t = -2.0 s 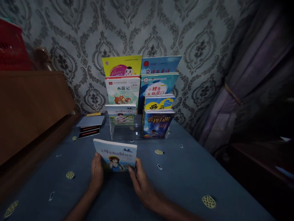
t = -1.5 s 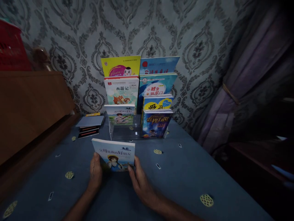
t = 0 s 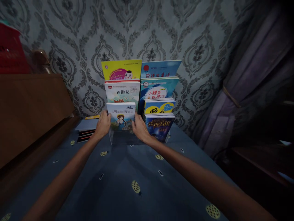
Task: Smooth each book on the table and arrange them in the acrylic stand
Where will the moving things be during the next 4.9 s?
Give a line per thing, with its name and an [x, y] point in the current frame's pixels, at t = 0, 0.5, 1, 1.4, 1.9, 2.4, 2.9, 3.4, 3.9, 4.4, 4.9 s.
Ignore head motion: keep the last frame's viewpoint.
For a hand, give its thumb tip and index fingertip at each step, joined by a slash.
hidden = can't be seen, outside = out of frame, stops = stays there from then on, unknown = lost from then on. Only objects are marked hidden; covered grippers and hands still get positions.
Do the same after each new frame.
thin grey-blue notebook: [87, 125] [87, 125] [87, 125] [87, 125] [87, 125] [87, 125] [90, 124] [89, 127] [86, 147] [100, 170] [107, 176]
left hand: [109, 114]/[110, 115] [110, 113]/[111, 116] [109, 112]/[110, 114] [109, 113]/[110, 114] [109, 116]/[110, 116] [98, 131]/[96, 128] [99, 129]/[98, 125] [93, 134]/[96, 130] [91, 155]/[95, 151] [111, 183]/[116, 173] outside/[95, 200]
right hand: [133, 121]/[132, 110] [134, 119]/[131, 116] [133, 120]/[132, 117] [133, 121]/[131, 118] [133, 123]/[131, 118] [129, 150]/[125, 139] [127, 162]/[121, 157] [127, 163]/[121, 160] [126, 163]/[120, 161] [124, 163]/[119, 159] [123, 174]/[117, 168]

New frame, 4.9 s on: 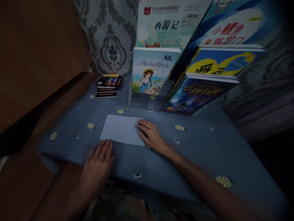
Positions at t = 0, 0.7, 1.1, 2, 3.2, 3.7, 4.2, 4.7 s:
left hand: [112, 154]/[114, 143] [106, 148]/[106, 138] [107, 138]/[108, 131] [111, 122]/[112, 118] [131, 124]/[132, 120] [141, 124]/[144, 120] [139, 138]/[146, 136] [140, 151]/[147, 147]
right hand: [139, 132]/[134, 126] [138, 132]/[134, 126] [138, 132]/[134, 126] [138, 132]/[134, 126] [142, 133]/[138, 130] [143, 132]/[138, 130] [150, 126]/[143, 122] [148, 128]/[141, 123]

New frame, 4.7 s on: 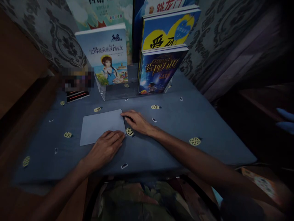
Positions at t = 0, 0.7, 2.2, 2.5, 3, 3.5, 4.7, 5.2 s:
thin grey-blue notebook: [102, 126] [102, 126] [108, 121] [106, 136] [116, 139] [114, 136] stops
left hand: [121, 143]/[128, 136] [121, 118]/[124, 114] [98, 124]/[100, 126] [88, 117]/[89, 118] [102, 145]/[107, 137] [109, 131]/[109, 124] [120, 119]/[125, 114] [122, 120]/[130, 114]
right hand: [126, 118]/[118, 116] [128, 114]/[120, 112] [123, 117]/[120, 114] [126, 108]/[127, 111] [124, 116]/[122, 111] [132, 121]/[131, 122] [130, 125]/[127, 124] [134, 118]/[129, 108]

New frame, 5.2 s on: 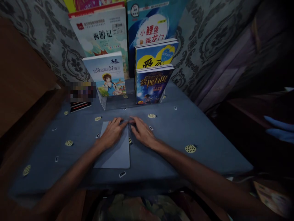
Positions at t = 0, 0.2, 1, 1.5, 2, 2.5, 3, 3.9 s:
left hand: [120, 129]/[128, 122] [120, 130]/[129, 125] [117, 179]/[132, 169] [96, 187]/[108, 164] [91, 183]/[104, 165] [102, 150]/[114, 141] [108, 128]/[116, 124] [121, 146]/[132, 140]
right hand: [131, 126]/[127, 117] [132, 126]/[127, 114] [126, 132]/[123, 128] [125, 134]/[123, 128] [125, 134]/[122, 128] [126, 134]/[123, 127] [126, 134]/[123, 128] [129, 128]/[123, 126]

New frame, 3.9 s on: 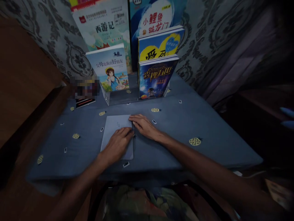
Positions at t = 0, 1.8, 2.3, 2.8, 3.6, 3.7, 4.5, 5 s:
thin grey-blue notebook: [118, 136] [116, 138] [112, 117] [101, 78] [107, 67] [107, 67] [110, 71] [110, 72]
left hand: [125, 139]/[136, 133] [109, 125]/[109, 120] [90, 104]/[100, 105] [69, 63]/[86, 68] [91, 63]/[96, 72] [92, 64]/[96, 71] [97, 72]/[100, 71] [97, 75]/[100, 72]
right hand: [133, 122]/[127, 120] [125, 161]/[125, 132] [129, 122]/[120, 108] [120, 91]/[114, 86] [122, 73]/[118, 72] [122, 74]/[118, 72] [123, 78]/[120, 74] [124, 78]/[120, 74]

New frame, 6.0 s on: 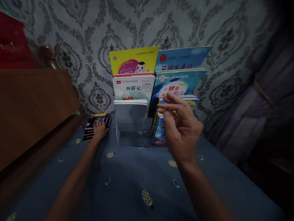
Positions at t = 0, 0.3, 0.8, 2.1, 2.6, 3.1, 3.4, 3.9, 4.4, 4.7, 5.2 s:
small black book with colorful pictures: [97, 123] [97, 122] [91, 141] [116, 186] [113, 185] [113, 185] [113, 185] [113, 185] [113, 185] [112, 193] outside
left hand: [107, 128]/[104, 123] [106, 126]/[104, 123] [99, 151]/[100, 143] [101, 170]/[105, 163] [101, 170]/[104, 162] [97, 175]/[103, 165] [82, 196]/[94, 183] outside/[102, 213] outside/[146, 220] outside/[132, 217] outside
right hand: [166, 110]/[157, 106] [168, 110]/[159, 107] [150, 125]/[136, 124] [120, 192]/[114, 179] [108, 190]/[111, 168] [123, 187]/[124, 166] [123, 187]/[124, 166] [123, 186]/[124, 166] [123, 186]/[124, 167] [125, 197]/[125, 176] outside

